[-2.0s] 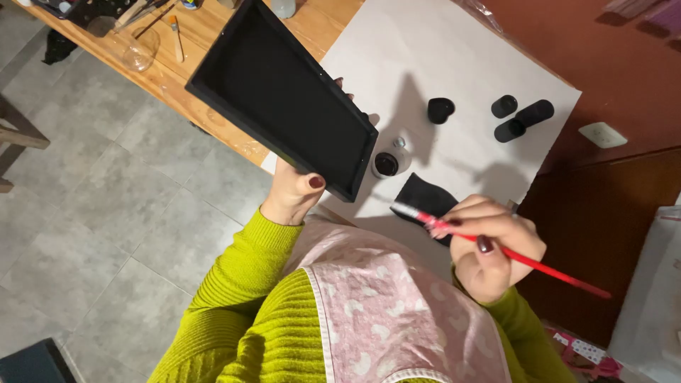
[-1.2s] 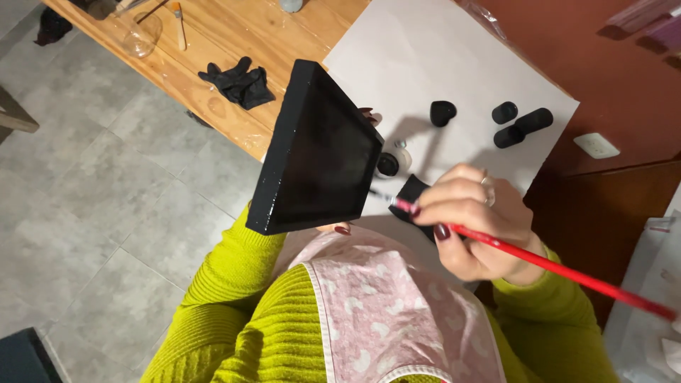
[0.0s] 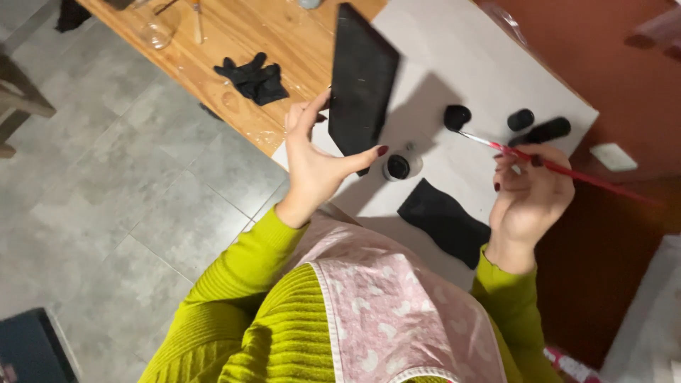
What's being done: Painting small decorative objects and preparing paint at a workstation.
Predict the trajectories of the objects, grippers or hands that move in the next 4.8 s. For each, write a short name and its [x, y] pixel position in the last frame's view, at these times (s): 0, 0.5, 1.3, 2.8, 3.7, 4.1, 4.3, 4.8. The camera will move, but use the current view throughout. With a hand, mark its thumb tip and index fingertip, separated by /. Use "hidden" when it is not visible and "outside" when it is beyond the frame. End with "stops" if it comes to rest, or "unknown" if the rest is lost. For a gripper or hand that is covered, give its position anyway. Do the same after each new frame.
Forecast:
black rectangular tray: [362, 87] [368, 79] [266, 114] [268, 126] [316, 162] [327, 162] stops
red-handled paintbrush: [548, 165] [545, 169] [460, 121] [543, 225] [539, 214] [530, 213] [528, 213] [529, 222]
left hand: [377, 151]/[334, 94] [379, 138]/[331, 82] [295, 197]/[281, 114] [210, 165]/[325, 156] [213, 193]/[380, 152] [231, 151]/[321, 136] [234, 152]/[323, 136] [231, 154]/[320, 142]
right hand: [534, 164]/[524, 152] [532, 169]/[520, 156] [443, 119]/[434, 121] [565, 220]/[564, 195] [580, 191]/[571, 194] [524, 211]/[515, 207] [506, 213]/[502, 216] [526, 215]/[509, 214]

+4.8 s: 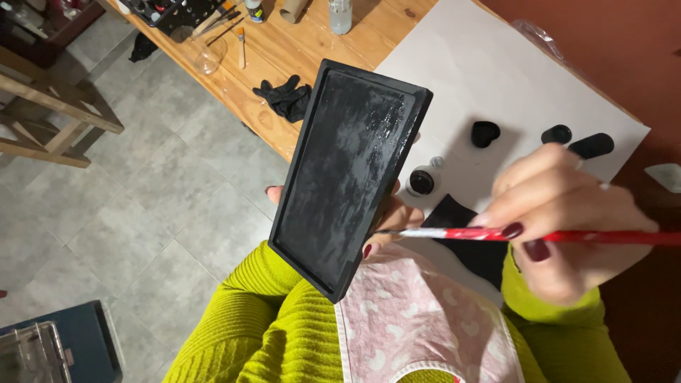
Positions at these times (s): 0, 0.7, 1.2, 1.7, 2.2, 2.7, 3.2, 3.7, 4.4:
black rectangular tray: [348, 179] [347, 181] [349, 183] [348, 183] [354, 177] [354, 127] [364, 122] stops
red-handled paintbrush: [537, 235] [539, 233] [555, 221] [555, 211] [550, 218] [593, 156] [499, 202] [505, 209] [519, 164]
left hand: [260, 173]/[341, 160] [257, 200]/[386, 190] [255, 203]/[382, 186] [261, 203]/[382, 196] [245, 225]/[381, 178] [372, 180]/[324, 152] [382, 179]/[327, 152] stops
right hand: [532, 229]/[519, 227] [516, 233]/[508, 237] [552, 207]/[542, 211] [536, 221]/[519, 223] [529, 222]/[516, 221] [669, 134]/[613, 149] [440, 179]/[435, 176] [457, 170]/[449, 172] [485, 150]/[479, 147]

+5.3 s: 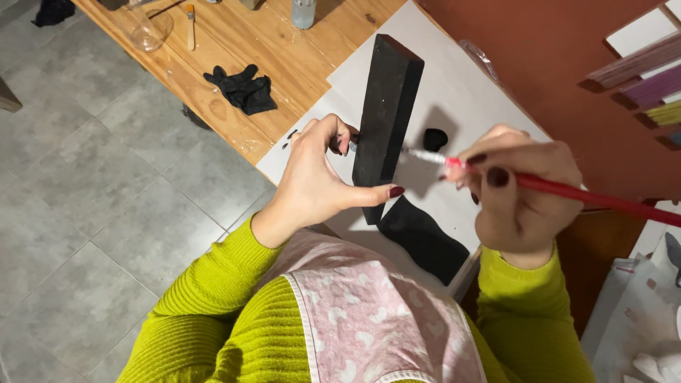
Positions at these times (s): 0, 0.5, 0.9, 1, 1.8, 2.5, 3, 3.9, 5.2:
black rectangular tray: [385, 130] [390, 131] [387, 132] [387, 133] [366, 115] [364, 114] [363, 115] [363, 111] [357, 111]
red-handled paintbrush: [537, 183] [548, 174] [488, 269] [494, 266] [456, 282] [447, 280] stops
left hand: [391, 193]/[338, 155] [392, 194]/[341, 153] [391, 195]/[341, 157] [391, 195]/[341, 157] [383, 164]/[339, 139] [385, 163]/[339, 140] [386, 162]/[339, 141] [386, 161]/[338, 142] [385, 153]/[337, 141]
right hand: [495, 160]/[482, 155] [484, 162]/[473, 160] [451, 219]/[455, 226] [450, 220]/[456, 219] [430, 242]/[432, 232] [417, 234]/[418, 221] [417, 239]/[417, 228] [410, 236]/[410, 225] [414, 231]/[419, 220]

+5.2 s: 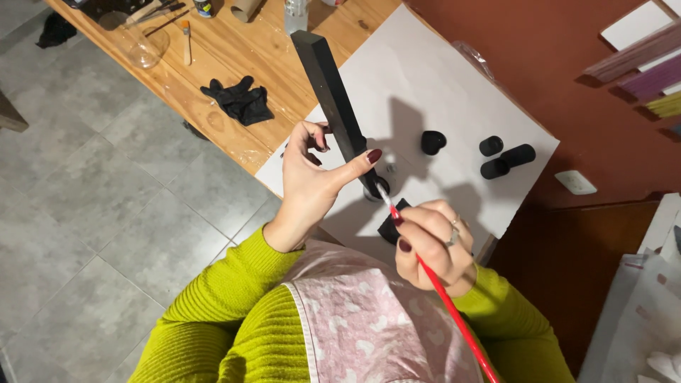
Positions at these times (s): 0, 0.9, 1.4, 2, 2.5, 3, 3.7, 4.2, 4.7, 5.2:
red-handled paintbrush: [433, 279] [415, 285] [419, 277] [443, 277] [494, 172] [451, 254] [420, 269] [417, 272] [426, 270] [459, 256]
left hand: [370, 156]/[323, 147] [371, 156]/[324, 147] [371, 156]/[324, 147] [368, 156]/[321, 147] [367, 154]/[322, 147] [366, 149]/[322, 146] stops
right hand: [401, 231]/[405, 220] [385, 237]/[387, 228] [389, 233]/[391, 223] [400, 233]/[405, 220] [454, 160]/[437, 168] [421, 217]/[424, 209] [388, 217]/[393, 210] [386, 222]/[387, 215] [390, 224]/[393, 214] [412, 214]/[417, 199]

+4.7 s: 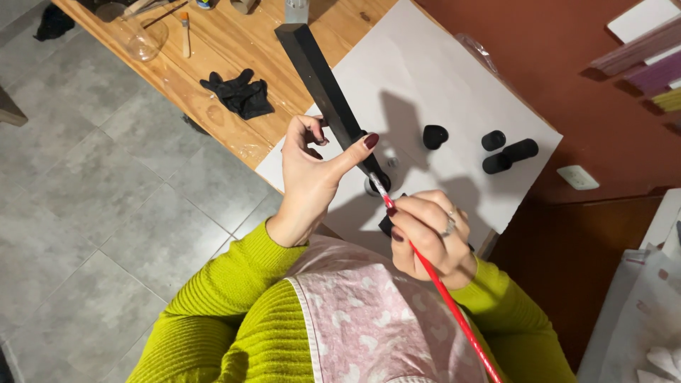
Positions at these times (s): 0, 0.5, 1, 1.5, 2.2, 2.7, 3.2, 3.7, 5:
black rectangular tray: [332, 109] [333, 108] [330, 106] [349, 109] [290, 127] [310, 149] [318, 158] [320, 159] hidden
red-handled paintbrush: [430, 268] [463, 254] [456, 264] [533, 216] [542, 233] [539, 259] [499, 277] [488, 282] [534, 273]
left hand: [368, 140]/[321, 140] [369, 141]/[320, 138] [367, 140]/[318, 139] [375, 164]/[329, 138] [297, 182]/[339, 103] [315, 162]/[353, 114] [334, 162]/[370, 136] [329, 168]/[367, 133] unknown
right hand: [394, 220]/[397, 211] [417, 210]/[422, 196] [411, 219]/[412, 209] [515, 188]/[502, 179] [520, 207]/[508, 203] [499, 233]/[494, 218] [456, 244]/[448, 231] [438, 248]/[435, 232] [478, 249]/[466, 244]

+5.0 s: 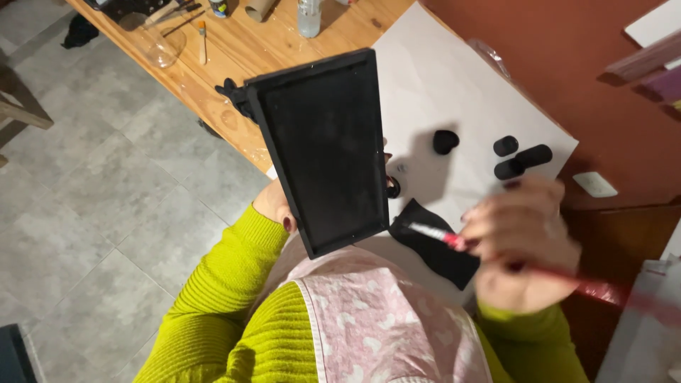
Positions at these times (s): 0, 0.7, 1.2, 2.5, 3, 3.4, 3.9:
red-handled paintbrush: [543, 272] [474, 281] [524, 259] [541, 236] [541, 232] [537, 234] [547, 197]
right hand: [484, 248]/[472, 242] [431, 267]/[429, 240] [452, 240]/[450, 227] [499, 220]/[494, 229] [493, 219]/[487, 222] [479, 229]/[466, 228] [501, 183]/[481, 192]

